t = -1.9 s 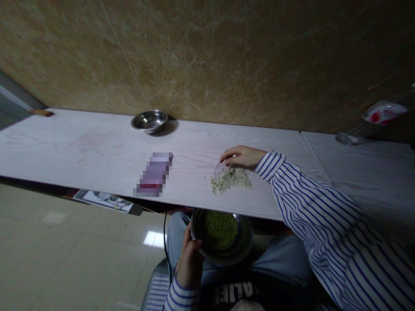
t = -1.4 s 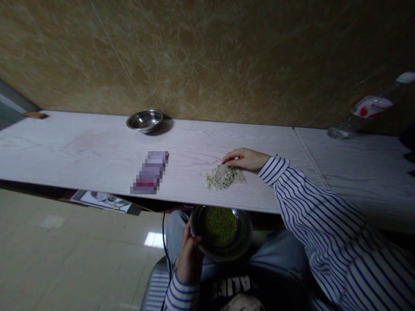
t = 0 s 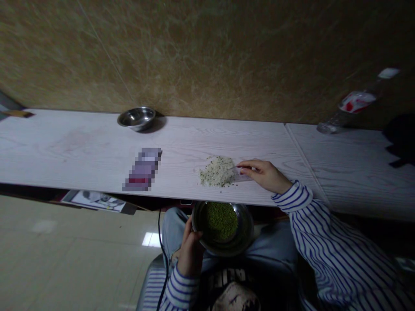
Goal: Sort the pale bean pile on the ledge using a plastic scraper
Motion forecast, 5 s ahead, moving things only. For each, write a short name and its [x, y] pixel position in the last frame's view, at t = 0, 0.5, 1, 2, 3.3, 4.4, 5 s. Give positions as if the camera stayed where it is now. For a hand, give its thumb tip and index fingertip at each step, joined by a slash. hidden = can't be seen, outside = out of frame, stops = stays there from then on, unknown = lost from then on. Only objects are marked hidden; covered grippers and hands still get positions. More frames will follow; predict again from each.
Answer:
clear plastic scraper: [239, 173] [230, 170] [236, 171] [252, 178] [248, 188] [248, 195] [240, 191]
right hand: [241, 169]/[234, 167] [237, 166]/[229, 164] [240, 168]/[233, 165] [259, 175]/[253, 170] [256, 186]/[249, 182] [256, 193]/[249, 189] [247, 188]/[239, 186]

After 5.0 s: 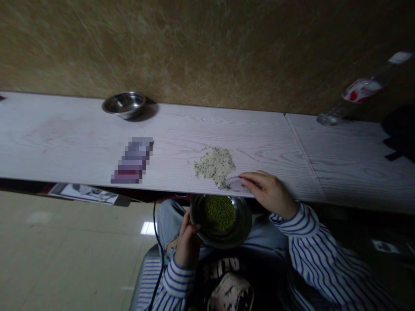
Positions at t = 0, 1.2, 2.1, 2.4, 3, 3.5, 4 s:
clear plastic scraper: [236, 184] [247, 177] [250, 179] [247, 181] [240, 179] [236, 183] [237, 178]
right hand: [243, 181]/[235, 178] [256, 175]/[250, 170] [259, 177]/[253, 172] [255, 179]/[250, 175] [248, 177]/[241, 173] [245, 180]/[237, 176] [243, 176]/[237, 172]

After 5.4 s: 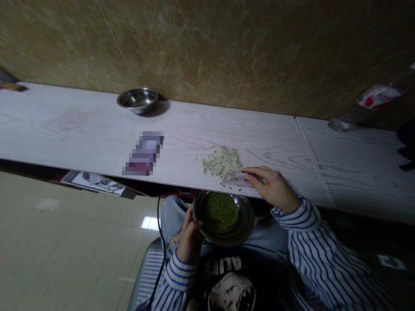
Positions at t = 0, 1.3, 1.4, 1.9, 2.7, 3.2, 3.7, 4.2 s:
clear plastic scraper: [236, 178] [229, 180] [228, 182] [237, 187] [269, 179] [243, 179] [226, 162] [232, 151]
left hand: [201, 219]/[198, 201] [198, 219]/[196, 201] [199, 218]/[196, 200] [204, 222]/[202, 202] [203, 221]/[201, 203] [202, 213]/[200, 196] [200, 208]/[198, 191] [199, 208]/[197, 190]
right hand: [245, 176]/[238, 171] [238, 176]/[231, 173] [237, 179]/[229, 176] [248, 185]/[240, 181] [274, 177]/[272, 172] [252, 178]/[244, 175] [237, 159]/[229, 156] [242, 151]/[237, 146]

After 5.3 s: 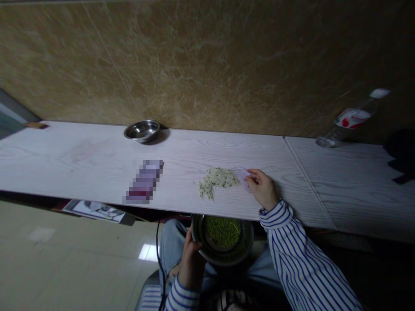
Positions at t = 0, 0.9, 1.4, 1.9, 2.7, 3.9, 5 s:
clear plastic scraper: [243, 177] [235, 179] [235, 181] [229, 180] [226, 180] [244, 201] [237, 199]
right hand: [246, 177]/[245, 172] [238, 179]/[236, 175] [238, 180]/[235, 175] [235, 182]/[231, 176] [233, 180]/[227, 175] [255, 200]/[248, 195] [246, 198]/[239, 193]

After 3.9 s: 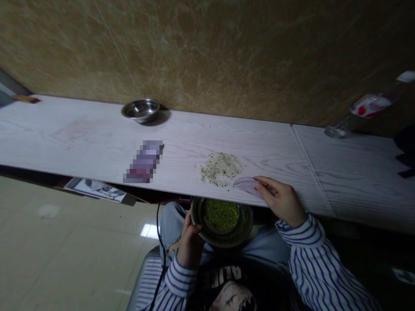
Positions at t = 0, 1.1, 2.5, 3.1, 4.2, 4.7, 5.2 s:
clear plastic scraper: [247, 186] [240, 183] [235, 184] [239, 185] [232, 184] [233, 178] [232, 182]
steel bowl of green beans: [222, 221] [220, 221] [219, 220] [217, 220] [217, 219] [213, 219] [211, 221]
left hand: [200, 224]/[198, 202] [198, 224]/[196, 203] [197, 224]/[195, 205] [196, 223]/[193, 204] [195, 223]/[192, 204] [191, 221]/[190, 202] [187, 221]/[187, 202]
right hand: [258, 185]/[252, 180] [249, 183]/[242, 178] [245, 183]/[237, 178] [248, 183]/[242, 178] [241, 182]/[234, 178] [242, 176]/[235, 172] [241, 180]/[234, 177]

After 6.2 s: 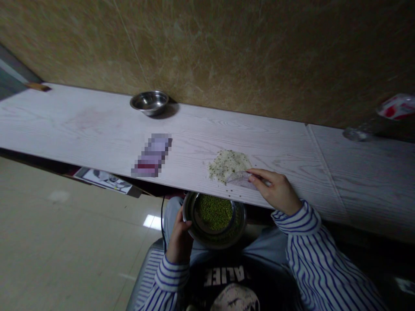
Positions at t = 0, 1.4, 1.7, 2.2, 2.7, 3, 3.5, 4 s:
clear plastic scraper: [240, 178] [231, 182] [236, 177] [237, 177] [238, 178] [235, 181] [235, 177] [237, 174]
right hand: [252, 177]/[244, 172] [239, 180]/[233, 175] [246, 176]/[239, 171] [248, 176]/[241, 171] [248, 177]/[241, 172] [243, 179]/[236, 174] [245, 176]/[238, 170] [246, 173]/[240, 168]

